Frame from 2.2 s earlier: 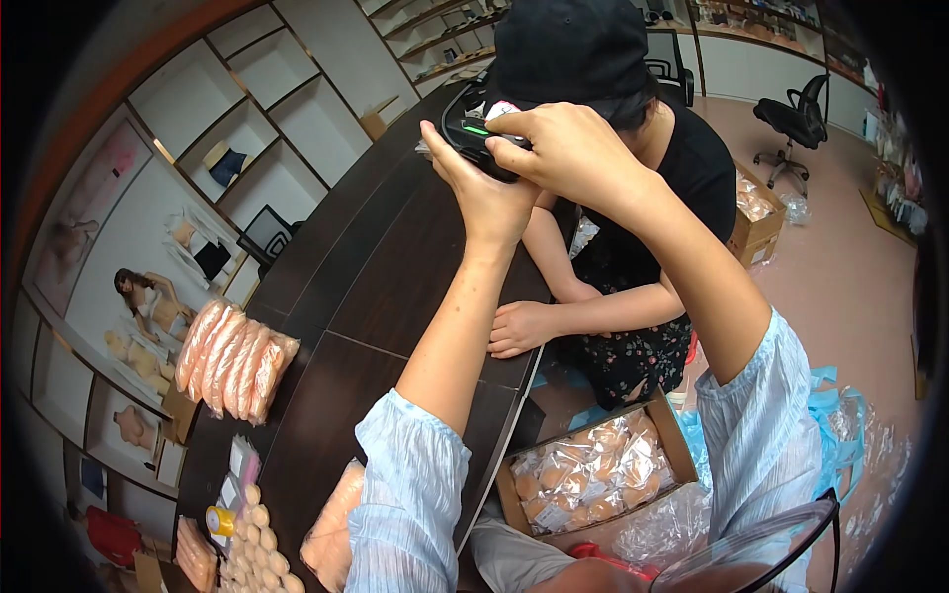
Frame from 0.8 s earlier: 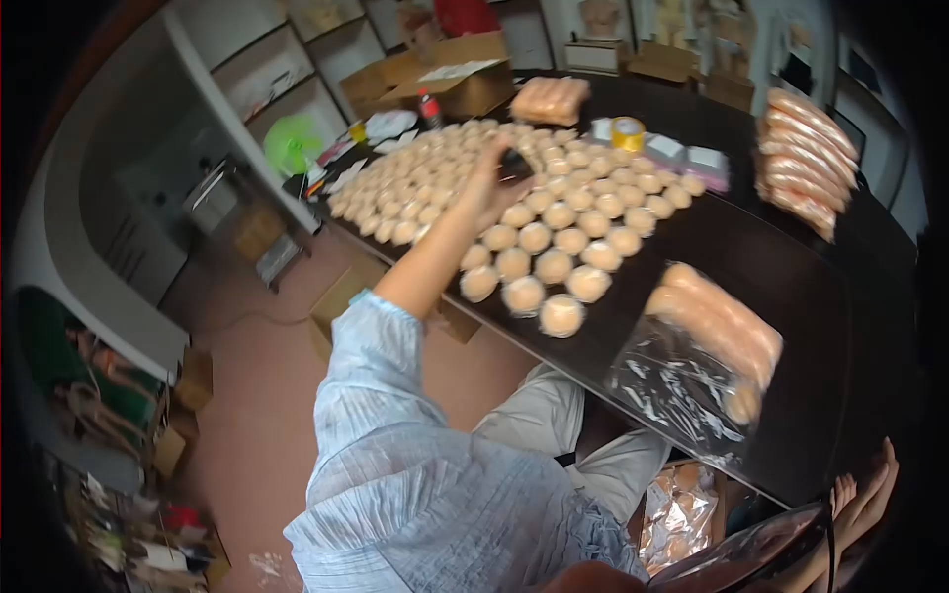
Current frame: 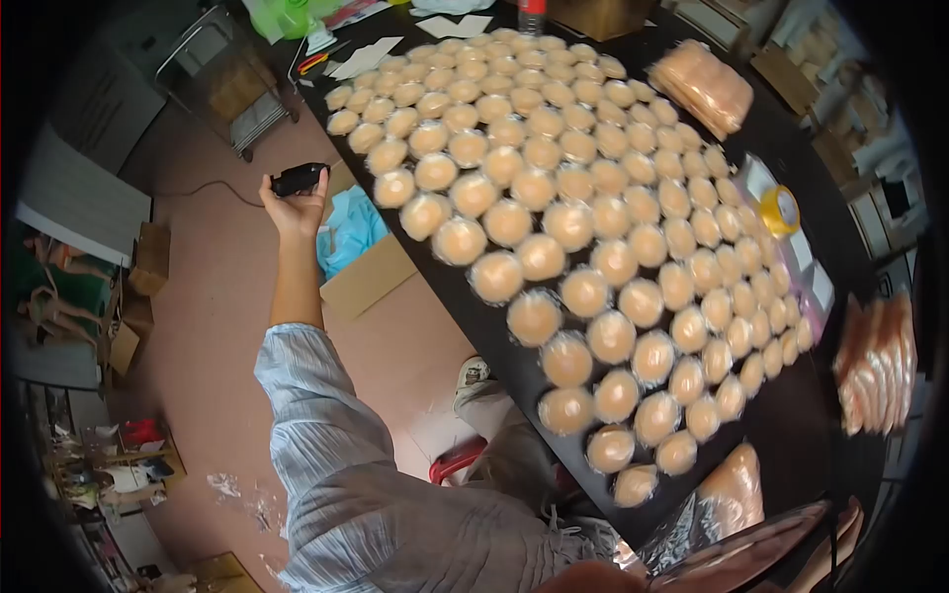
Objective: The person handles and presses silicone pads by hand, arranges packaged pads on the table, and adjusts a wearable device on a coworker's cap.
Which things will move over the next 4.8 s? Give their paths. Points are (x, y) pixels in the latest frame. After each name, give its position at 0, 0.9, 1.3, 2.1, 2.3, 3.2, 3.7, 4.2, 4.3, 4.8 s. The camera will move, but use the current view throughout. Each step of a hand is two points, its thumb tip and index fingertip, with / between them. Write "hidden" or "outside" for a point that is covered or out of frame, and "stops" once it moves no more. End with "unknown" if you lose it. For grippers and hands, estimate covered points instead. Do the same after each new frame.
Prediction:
small black device: (300, 179) (353, 54) hidden hidden hidden hidden hidden hidden hidden hidden
clear plastic bag of silicone pads: (712, 511) (712, 511) (712, 511) (709, 523) (715, 533) (713, 527) (711, 528) (709, 533) (710, 534) (718, 527)
stack of round silicone pads: (709, 562) (709, 562) (709, 562) (709, 562) (709, 562) (709, 562) (703, 564) (691, 559) (689, 555) (661, 580)
left hand: (268, 177)/(290, 173) (275, 121)/(280, 122) (323, 206)/(325, 208) outside outside (691, 548)/(706, 548) outside (683, 562)/(699, 557) (678, 557)/(693, 551) (657, 583)/(664, 572)
right hand: (850, 514)/(850, 498) (832, 418)/(831, 424) (793, 546)/(785, 554) (698, 574)/(714, 568) (708, 566)/(722, 561) (720, 524)/(747, 515) (698, 563)/(718, 553) (677, 571)/(703, 550) (673, 574)/(695, 549) (712, 511)/(728, 494)

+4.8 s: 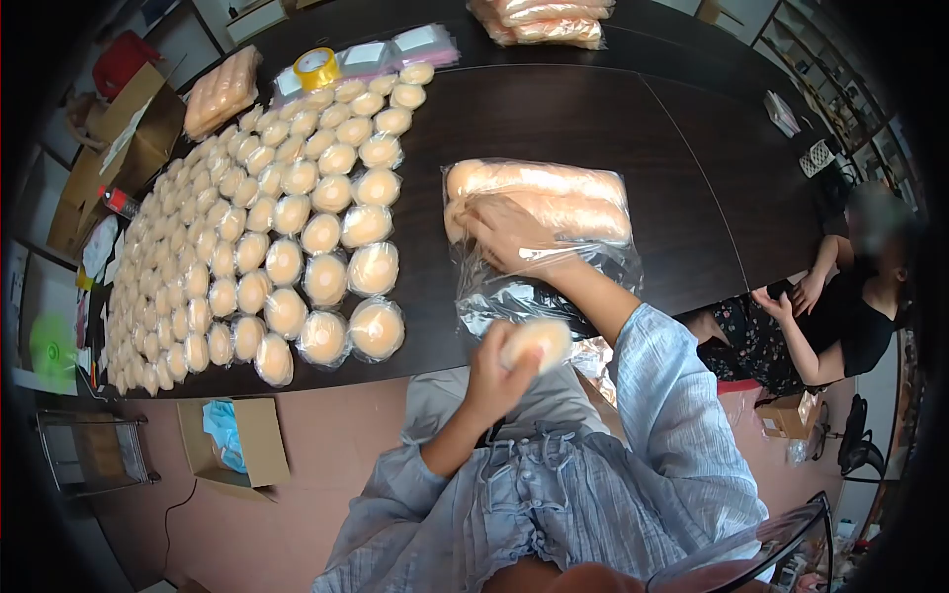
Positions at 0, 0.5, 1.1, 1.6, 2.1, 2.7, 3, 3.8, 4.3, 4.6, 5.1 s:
clear plastic bag of silicone pads: (541, 237) (542, 239) (604, 239) (628, 238) (631, 243) (633, 250) (634, 246) (631, 254) stops
stack of round silicone pads: (537, 345) (463, 165) (564, 148) (588, 151) (586, 132) (544, 311) (583, 311) (600, 368) (586, 365) (578, 361) (561, 378)
left hand: (533, 353)/(521, 337) (459, 170)/(455, 159) (553, 152)/(546, 147) (583, 153)/(577, 146) (584, 141)/(573, 119) (548, 322)/(544, 298) (583, 321)/(578, 293) (597, 376)/(608, 331) (597, 377)/(578, 339) (581, 367)/(569, 339) (554, 382)/(541, 354)
right hand: (480, 244)/(460, 217) (452, 229)/(464, 221) (537, 219)/(540, 198) (574, 228)/(570, 208) (581, 229)/(572, 209) (581, 261)/(574, 237) (601, 275)/(601, 246) (603, 349)/(572, 344) (623, 364)/(586, 328) (594, 347)/(565, 327) (575, 369)/(554, 345)

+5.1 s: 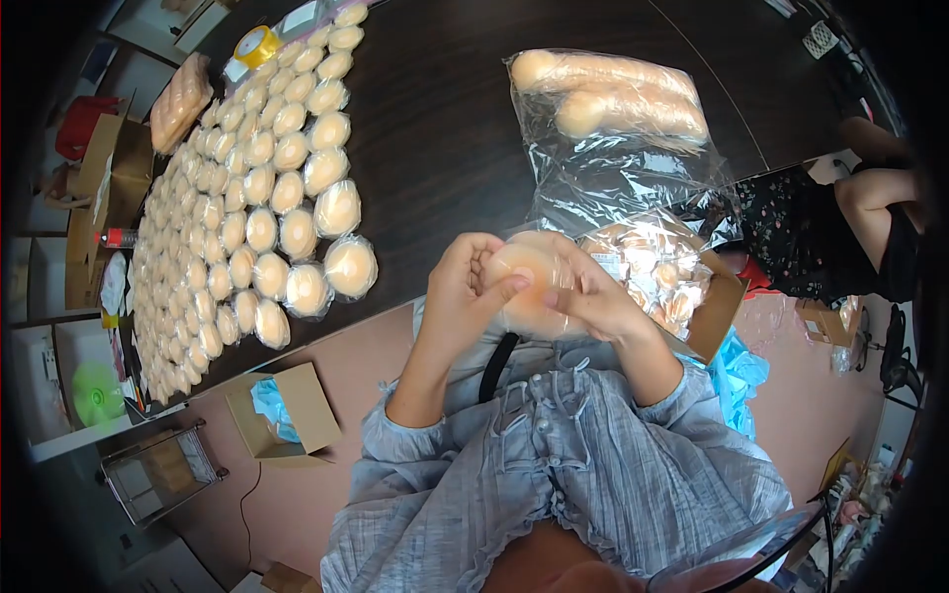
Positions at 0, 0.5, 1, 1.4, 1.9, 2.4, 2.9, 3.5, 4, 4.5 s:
left hand: (529, 289)/(509, 259) (526, 300)/(524, 274) (503, 297)/(505, 284) (516, 304)/(521, 291) (497, 306)/(498, 290) (503, 310)/(509, 295) (484, 295)/(484, 279) (512, 310)/(511, 296) (505, 308)/(509, 288) (487, 288)/(486, 264)
right hand: (549, 271)/(523, 246) (561, 270)/(524, 241) (554, 269)/(519, 249) (554, 261)/(521, 243) (543, 264)/(514, 247) (546, 262)/(515, 246) (547, 263)/(516, 249) (532, 270)/(505, 244) (533, 265)/(505, 251) (529, 278)/(507, 254)

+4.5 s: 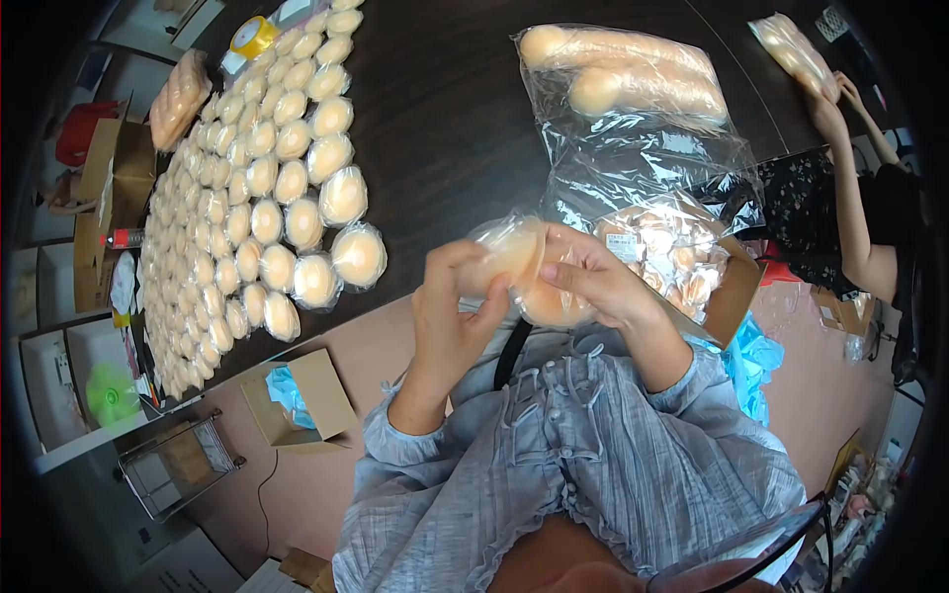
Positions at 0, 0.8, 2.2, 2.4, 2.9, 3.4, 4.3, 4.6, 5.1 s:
stack of round silicone pads: (552, 282) (544, 276) (554, 196) (549, 214) (553, 241) (552, 251) (555, 255) (555, 253) (558, 261)
round wrapped silicone pad: (501, 255) (491, 239) outside stops
left hand: (501, 279)/(499, 253) (499, 277)/(499, 253) (539, 213)/(541, 176) (535, 245)/(540, 214) (511, 238)/(512, 219) (521, 265)/(527, 242) (512, 277)/(518, 258) (511, 265)/(512, 245) (513, 273)/(527, 254)
right hand: (546, 266)/(521, 241) (531, 258)/(525, 227) (551, 161)/(519, 148) (556, 184)/(517, 163) (563, 243)/(521, 192) (560, 259)/(516, 201) (584, 270)/(522, 211) stops

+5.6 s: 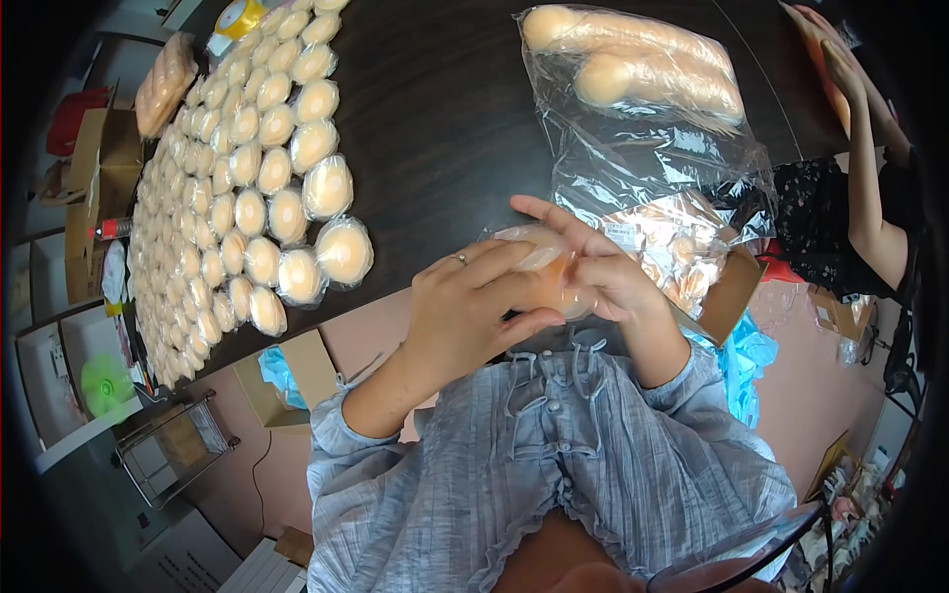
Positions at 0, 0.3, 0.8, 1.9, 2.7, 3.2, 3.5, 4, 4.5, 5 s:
stack of round silicone pads: (546, 273) (551, 278) (548, 277) (533, 284) (551, 213) (550, 202) (545, 262) (543, 287) (537, 282) (526, 276)
round wrapped silicone pad: hidden (530, 247) (530, 249) (510, 249) outside outside stops
left hand: (526, 304)/(533, 280) (521, 289)/(521, 269) (508, 292)/(525, 277) (507, 278)/(493, 214) outside (507, 106)/(516, 93) (515, 296)/(522, 277) (498, 310)/(503, 296) (519, 318)/(527, 300) (520, 304)/(514, 267)
right hand: (578, 285)/(515, 206) (568, 282)/(515, 208) (581, 288)/(518, 211) (525, 272)/(501, 213) (553, 208)/(506, 151) (567, 192)/(524, 145) (553, 239)/(497, 192) (559, 298)/(495, 221) (555, 285)/(500, 202) (638, 249)/(601, 208)

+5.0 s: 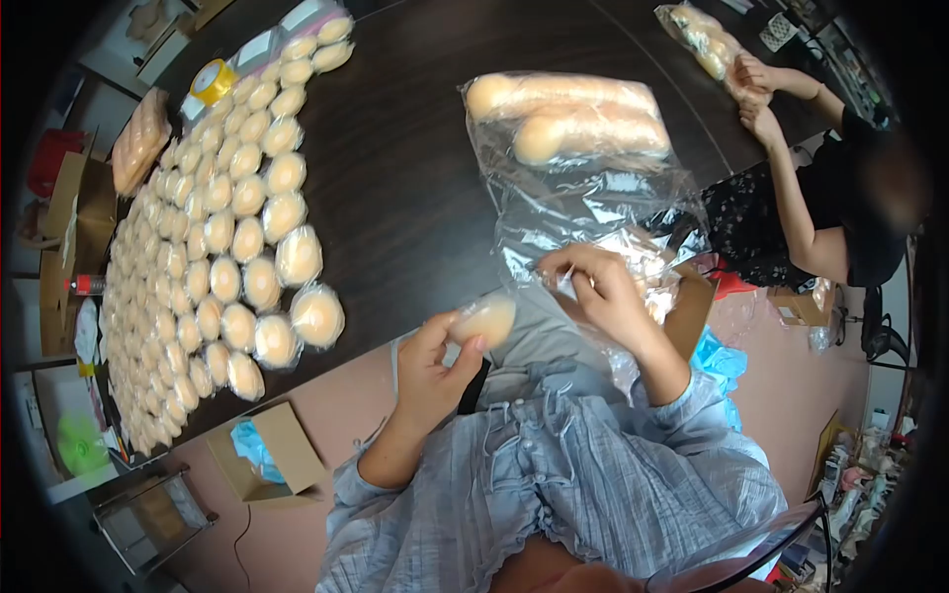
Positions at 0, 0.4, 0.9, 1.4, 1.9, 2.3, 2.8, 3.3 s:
clear plastic bag of silicone pads: (578, 163) (572, 156) (577, 152) (582, 142) (575, 153) stops
stack of round silicone pads: (483, 322) (519, 330) (518, 330) (517, 318) (524, 267) (506, 275) (493, 292) (494, 287)
left hand: (481, 346)/(472, 315) (515, 352)/(507, 322) (516, 351)/(510, 320) (514, 341)/(505, 310) (505, 319)/(505, 295) (498, 329)/(497, 307) (476, 325)/(478, 305) (485, 332)/(490, 313)
right hand: (581, 285)/(543, 254) (539, 146)/(512, 128) (533, 147)/(508, 119) (563, 130)/(542, 123) (557, 237)/(522, 229) (524, 273)/(496, 240) (518, 281)/(495, 251) (519, 304)/(491, 254)

